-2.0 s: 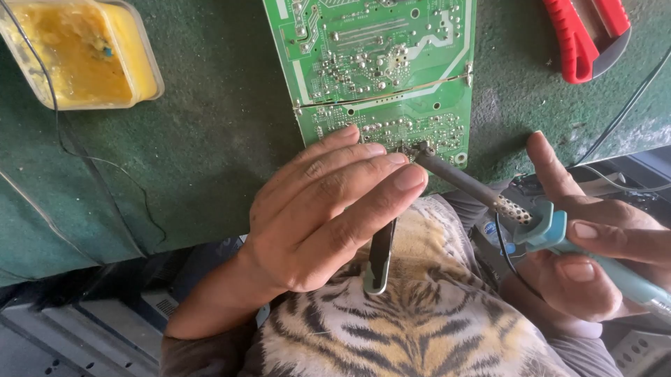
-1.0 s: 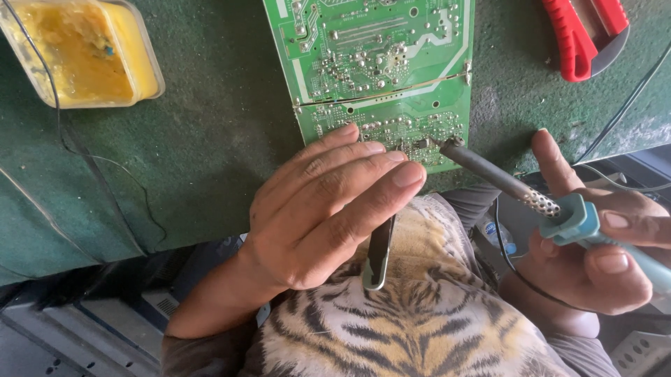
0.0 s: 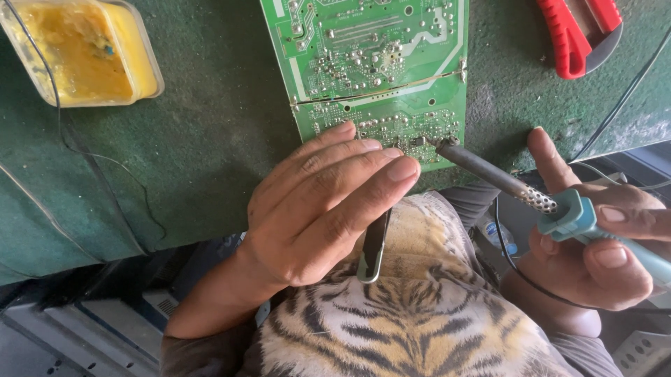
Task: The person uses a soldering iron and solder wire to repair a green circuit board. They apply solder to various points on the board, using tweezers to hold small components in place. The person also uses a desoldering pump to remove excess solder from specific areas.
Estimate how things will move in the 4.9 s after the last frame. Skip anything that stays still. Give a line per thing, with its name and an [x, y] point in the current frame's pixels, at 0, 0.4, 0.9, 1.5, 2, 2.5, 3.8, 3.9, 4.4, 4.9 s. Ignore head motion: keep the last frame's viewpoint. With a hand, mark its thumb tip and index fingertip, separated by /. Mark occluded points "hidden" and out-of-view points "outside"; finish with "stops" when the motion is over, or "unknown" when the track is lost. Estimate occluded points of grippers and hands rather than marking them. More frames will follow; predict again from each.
light blue soldering iron: [568, 216] [569, 215] [570, 218] [570, 217] [568, 218] [626, 218] [624, 200] [620, 197] [613, 178] [646, 188]
black metal tweezers: [377, 224] [377, 221] [375, 216] [358, 218] [361, 217] [278, 158] [240, 2] stops
blue spool of solder wire: hidden hidden hidden hidden hidden outside hidden hidden outside [254, 336]
left hand: [406, 187]/[403, 169] [401, 189]/[401, 168] [391, 188]/[394, 169] [387, 195]/[380, 178] [382, 201]/[385, 185] [319, 217]/[294, 173] [135, 61]/outside outside outside unknown
right hand: [602, 240]/[605, 235] [604, 239]/[609, 236] [609, 237]/[607, 236] [608, 239]/[610, 241] [605, 239]/[607, 238] outside [656, 232]/[650, 206] [651, 226]/[647, 204] [641, 219]/[626, 186] [655, 239]/[658, 192]

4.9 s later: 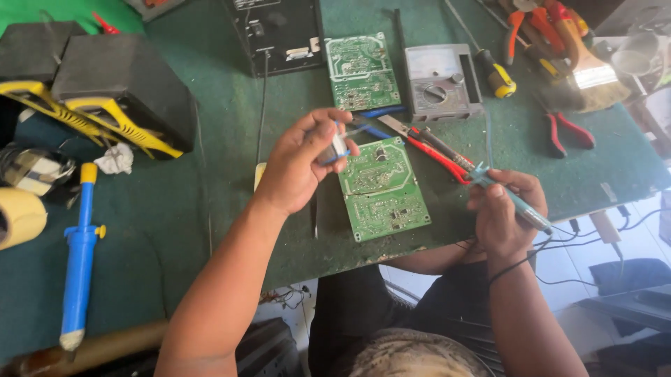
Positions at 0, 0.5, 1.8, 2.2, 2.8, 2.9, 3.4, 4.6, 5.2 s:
light blue soldering iron: [478, 174] [444, 176] [541, 213] [552, 261] [485, 243] [485, 242] [496, 244] [480, 236] [477, 237]
blue spool of solder wire: [332, 147] [376, 187] [358, 171] [357, 180] [349, 177] [341, 172] [347, 185] [367, 205] [367, 204]
left hand: [335, 133]/[347, 123] [397, 208]/[396, 192] [378, 183]/[376, 167] [378, 194]/[374, 171] [371, 187]/[367, 164] [363, 183]/[359, 162] [365, 197]/[362, 172] [378, 218]/[376, 182] [376, 217]/[375, 181]
right hand: [494, 187]/[493, 179] [419, 212]/[441, 198] [551, 213]/[532, 222] [579, 284]/[573, 263] [499, 245]/[505, 249] [500, 246]/[506, 247] [496, 252]/[515, 261] [499, 245]/[489, 234] [496, 247]/[484, 235]

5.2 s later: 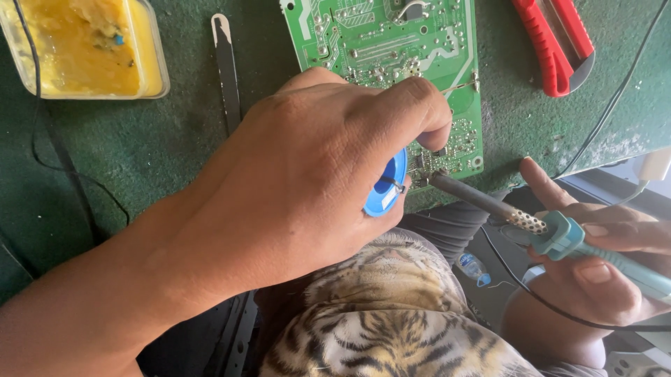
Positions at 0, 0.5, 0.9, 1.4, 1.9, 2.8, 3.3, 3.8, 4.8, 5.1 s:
left hand: [395, 198]/[429, 138] [401, 198]/[433, 140] [396, 196]/[428, 139] [401, 202]/[430, 142] [400, 202]/[431, 141] [402, 196]/[428, 139] [401, 197]/[430, 141] [413, 200]/[435, 137] [403, 192]/[431, 140] [400, 191]/[431, 142]
right hand: [591, 268]/[580, 244] [591, 267]/[583, 244] [590, 268]/[588, 243] [588, 264]/[576, 246] [588, 265]/[595, 243] stops

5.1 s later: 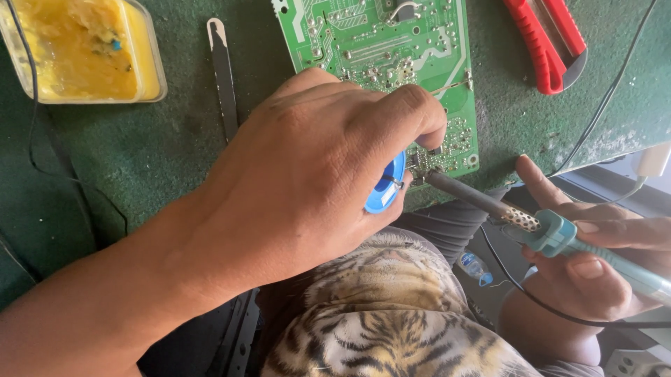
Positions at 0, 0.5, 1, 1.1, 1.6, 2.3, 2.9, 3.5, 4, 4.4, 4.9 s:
light blue soldering iron: [551, 232] [552, 233] [564, 235] [571, 236] [590, 249] [623, 276] [599, 240] [583, 218] [576, 219] stops
black metal tweezers: [226, 102] [226, 102] [226, 102] [226, 102] [226, 102] [260, 108] [348, 163] [348, 206] [372, 207] [379, 202] [376, 201]
blue spool of solder wire: [387, 180] [387, 180] [381, 170] [370, 143] outside outside stops
left hand: [395, 190]/[422, 140] [398, 194]/[423, 140] [408, 171]/[425, 128] [420, 150]/[417, 103] outside [211, 150]/[169, 159] [399, 197]/[377, 157] [400, 197]/[385, 181] [422, 199]/[416, 182] [424, 194]/[417, 175] [420, 193]/[416, 173]
right hand: [584, 258]/[586, 238] [584, 258]/[587, 241] [601, 261]/[597, 249] [607, 264]/[595, 251] [622, 278]/[622, 261] [663, 310]/[663, 292] [636, 268]/[636, 257] [618, 248]/[616, 231] [613, 244]/[606, 229] [610, 244]/[604, 227] [606, 244]/[602, 227]

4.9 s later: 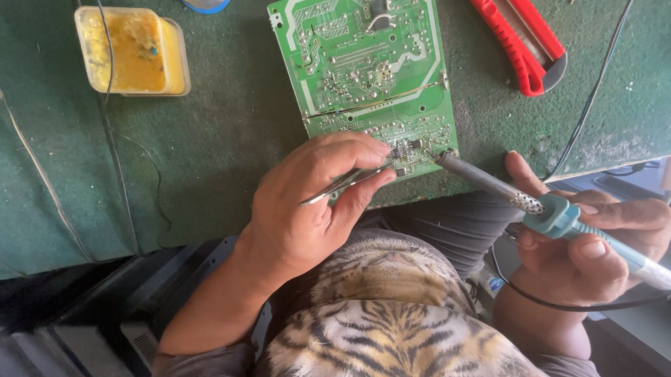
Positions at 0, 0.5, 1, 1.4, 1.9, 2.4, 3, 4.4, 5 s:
light blue soldering iron: [554, 216] [552, 216] [551, 216] [535, 223] [528, 221] stops
black metal tweezers: [347, 182] [347, 185] [353, 191] [351, 187] [351, 184] [350, 178] [357, 190] [346, 182] [357, 194]
right hand: [584, 240]/[579, 223] [585, 240]/[579, 226] [581, 241]/[580, 226] [564, 249]/[577, 234] [552, 245]/[566, 228] stops

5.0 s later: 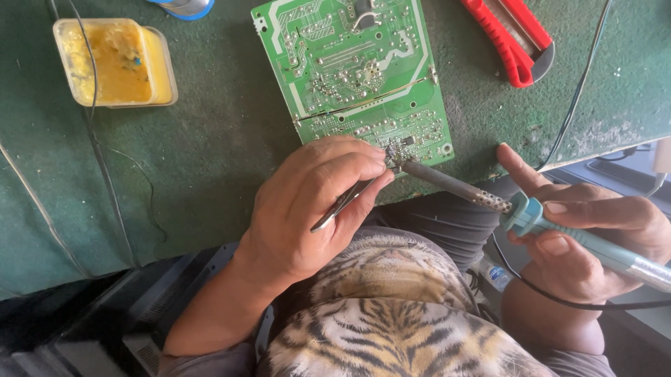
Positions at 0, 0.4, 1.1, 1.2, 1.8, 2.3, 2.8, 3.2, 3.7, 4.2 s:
right hand: [549, 235]/[562, 221] [547, 241]/[564, 224] [549, 241]/[561, 226] [549, 241]/[561, 225] [546, 241]/[561, 223] [549, 242]/[559, 224] [546, 248]/[561, 234] stops

